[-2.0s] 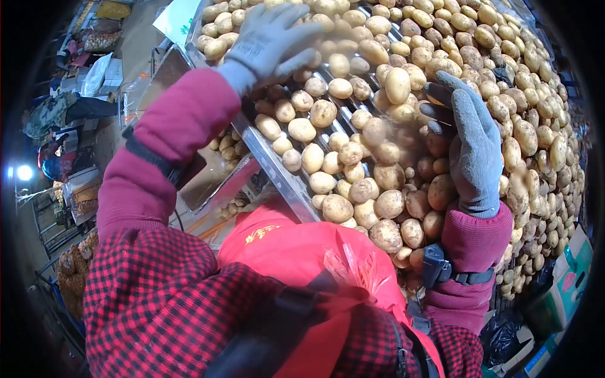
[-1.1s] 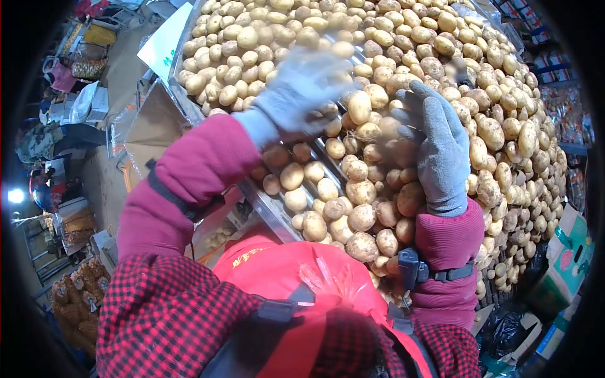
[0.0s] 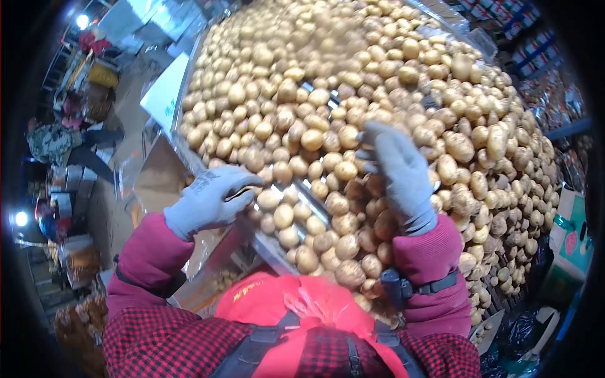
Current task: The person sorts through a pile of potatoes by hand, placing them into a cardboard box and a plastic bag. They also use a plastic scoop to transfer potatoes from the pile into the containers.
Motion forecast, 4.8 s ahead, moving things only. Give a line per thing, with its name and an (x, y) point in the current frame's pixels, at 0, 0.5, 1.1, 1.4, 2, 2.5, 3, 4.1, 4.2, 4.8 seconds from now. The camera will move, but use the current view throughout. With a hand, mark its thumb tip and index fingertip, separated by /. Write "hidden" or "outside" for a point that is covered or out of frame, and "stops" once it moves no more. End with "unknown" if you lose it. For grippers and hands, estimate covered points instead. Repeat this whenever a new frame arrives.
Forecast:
left hand: (249, 198)/(259, 186) (450, 86)/(456, 63) (391, 59)/(377, 55) (329, 61)/(321, 59) (388, 66)/(394, 60) (366, 64)/(381, 54) (323, 13)/outside (342, 106)/(341, 97) (355, 78)/(352, 71) (373, 71)/(368, 65)
right hand: (380, 138)/(369, 127) (379, 145)/(368, 129) (374, 148)/(366, 136) (373, 148)/(364, 137) (372, 150)/(364, 137) (368, 150)/(361, 137) (371, 150)/(364, 137) (364, 157)/(357, 142) stops

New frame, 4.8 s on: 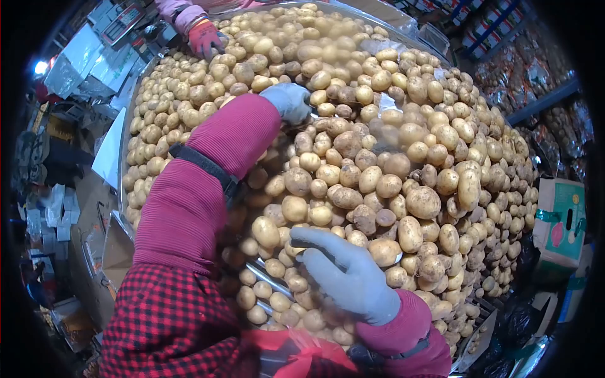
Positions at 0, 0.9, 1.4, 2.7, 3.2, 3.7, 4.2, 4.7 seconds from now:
handful of small potatoes: hidden (332, 250) (333, 254) (334, 257) (333, 257) (327, 259) stops
left hand: (312, 116)/(306, 107) (311, 145)/(314, 123) (309, 134)/(304, 125) (304, 210)/(327, 180) (228, 94)/(237, 76) (249, 130)/(243, 116) (249, 136)/(251, 120) (257, 145)/(267, 121)
right hand: (305, 260)/(296, 236) (329, 269)/(319, 218) (329, 260)/(312, 221) (352, 234)/(326, 212) (350, 233)/(321, 215) (343, 236)/(317, 218) (329, 249)/(317, 217) (333, 247)/(316, 218)

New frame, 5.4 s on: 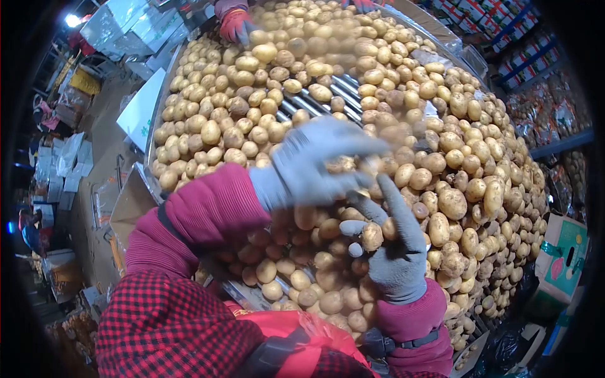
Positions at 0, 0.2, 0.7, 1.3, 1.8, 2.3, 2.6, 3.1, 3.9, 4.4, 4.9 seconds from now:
handful of small potatoes: (372, 236) (376, 238) (380, 244) (396, 231) (386, 231) (383, 232) (381, 234) (383, 233) (386, 237) (386, 262) (391, 236)
left hand: (365, 181)/(384, 148) (385, 226)/(398, 184) (375, 269)/(409, 220) (335, 216)/(353, 183) (343, 121)/(352, 103) (328, 230)/(351, 199) (316, 176)/(344, 154) (317, 94)/(327, 79) (306, 146)/(314, 136) (394, 237)/(425, 207) (400, 195)/(423, 170)
right hand: (372, 228)/(381, 181) (366, 237)/(393, 189) (361, 243)/(395, 189) (391, 239)/(400, 191) (404, 224)/(386, 185) (396, 228)/(381, 189) (392, 235)/(382, 191) (403, 223)/(383, 188) (401, 248)/(387, 187) (408, 222)/(371, 210) (419, 221)/(394, 190)

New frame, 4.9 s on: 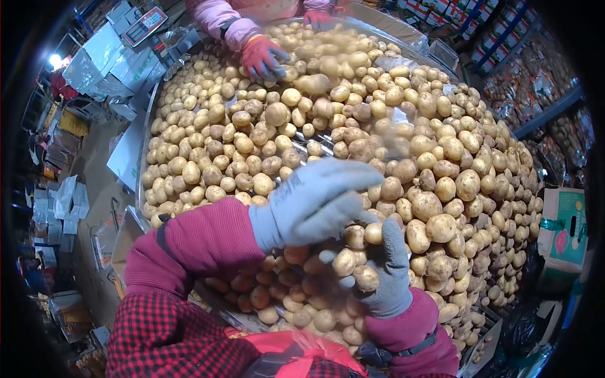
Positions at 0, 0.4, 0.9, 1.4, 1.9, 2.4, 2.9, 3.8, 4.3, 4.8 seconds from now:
handful of small potatoes: (358, 253) (357, 252) (354, 248) (354, 251) (354, 249) (350, 255) (351, 257) (353, 261) (351, 265) (353, 260)
large brownish potato: hidden hidden hidden hidden hidden (311, 118) (290, 124) (289, 188) (290, 190) (289, 179)
left hand: (358, 214)/(380, 185) (327, 97)/(327, 85) (318, 106)/(317, 95) (318, 110)/(322, 93) (324, 110)/(319, 92) (307, 100)/(317, 103) (304, 141)/(299, 100) (297, 191)/(300, 169) (296, 184)/(303, 175) (298, 177)/(301, 159)
right hand: (384, 236)/(357, 208) (378, 268)/(347, 216) (363, 265)/(349, 216) (357, 269)/(352, 226) (356, 271)/(354, 224) (360, 270)/(347, 219) (378, 237)/(342, 214) (388, 234)/(341, 216) (387, 244)/(342, 218) (385, 228)/(338, 217)

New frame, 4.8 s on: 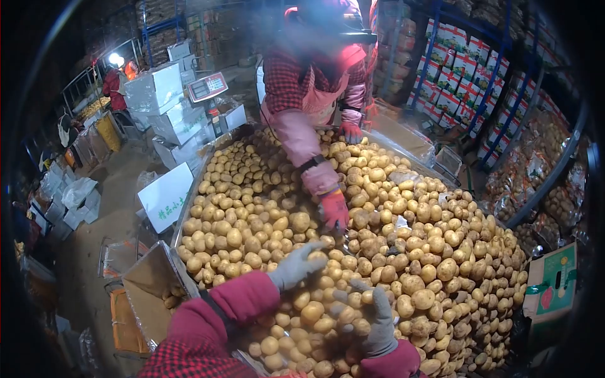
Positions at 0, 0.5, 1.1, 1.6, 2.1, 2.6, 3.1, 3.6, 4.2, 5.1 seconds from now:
handful of small potatoes: (358, 310) (357, 309) (356, 311) (356, 310) (358, 309) (437, 352) hidden hidden hidden hidden
large brownish potato: (317, 259) (331, 245) (331, 259) (330, 259) (326, 265) (318, 279) (324, 282) (300, 293) hidden hidden
left hand: (324, 258)/(327, 247) (338, 231)/(343, 231) (334, 254)/(337, 248) (336, 259)/(338, 247) (334, 271)/(334, 251) (330, 283)/(335, 262) (330, 286)/(336, 265) (307, 305)/(304, 274) outside outside
right hand: (381, 287)/(351, 284) (381, 289)/(350, 285) (379, 291)/(350, 283) (380, 288)/(347, 286) (350, 313)/(354, 286) (471, 336)/(448, 320) outside (479, 335)/(489, 319) (397, 307)/(403, 286) (408, 297)/(412, 281)

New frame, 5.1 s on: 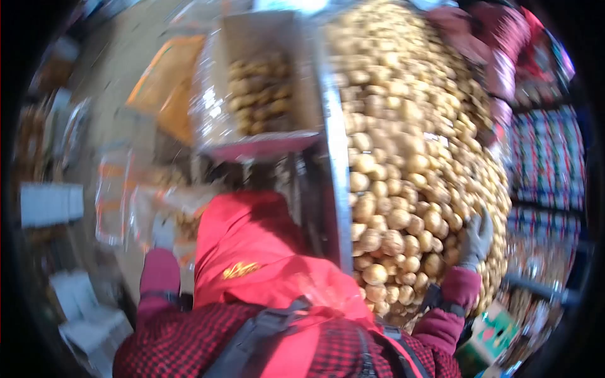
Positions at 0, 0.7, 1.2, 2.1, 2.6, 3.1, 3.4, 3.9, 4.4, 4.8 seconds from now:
large greenish-brown potato: hidden hidden hidden hidden (469, 149) (474, 130) (436, 102) (333, 81) (259, 116) (187, 129)
left hand: (172, 218)/(169, 213) (337, 113)/(345, 86) (420, 169)/(430, 174) (469, 148)/(477, 152) (464, 153)/(473, 152) (478, 145)/(480, 125) (441, 111)/(443, 95) (347, 90)/(340, 62) (258, 91)/(271, 97) (192, 132)/(187, 109)
right hand: (477, 216)/(483, 209) (485, 218)/(492, 212) (487, 220)/(494, 215) (486, 223)/(496, 216) (487, 223)/(494, 218) (489, 223)/(493, 218) (490, 224)/(493, 217) (491, 222)/(494, 216) (488, 219)/(491, 213) (480, 212)/(484, 206)

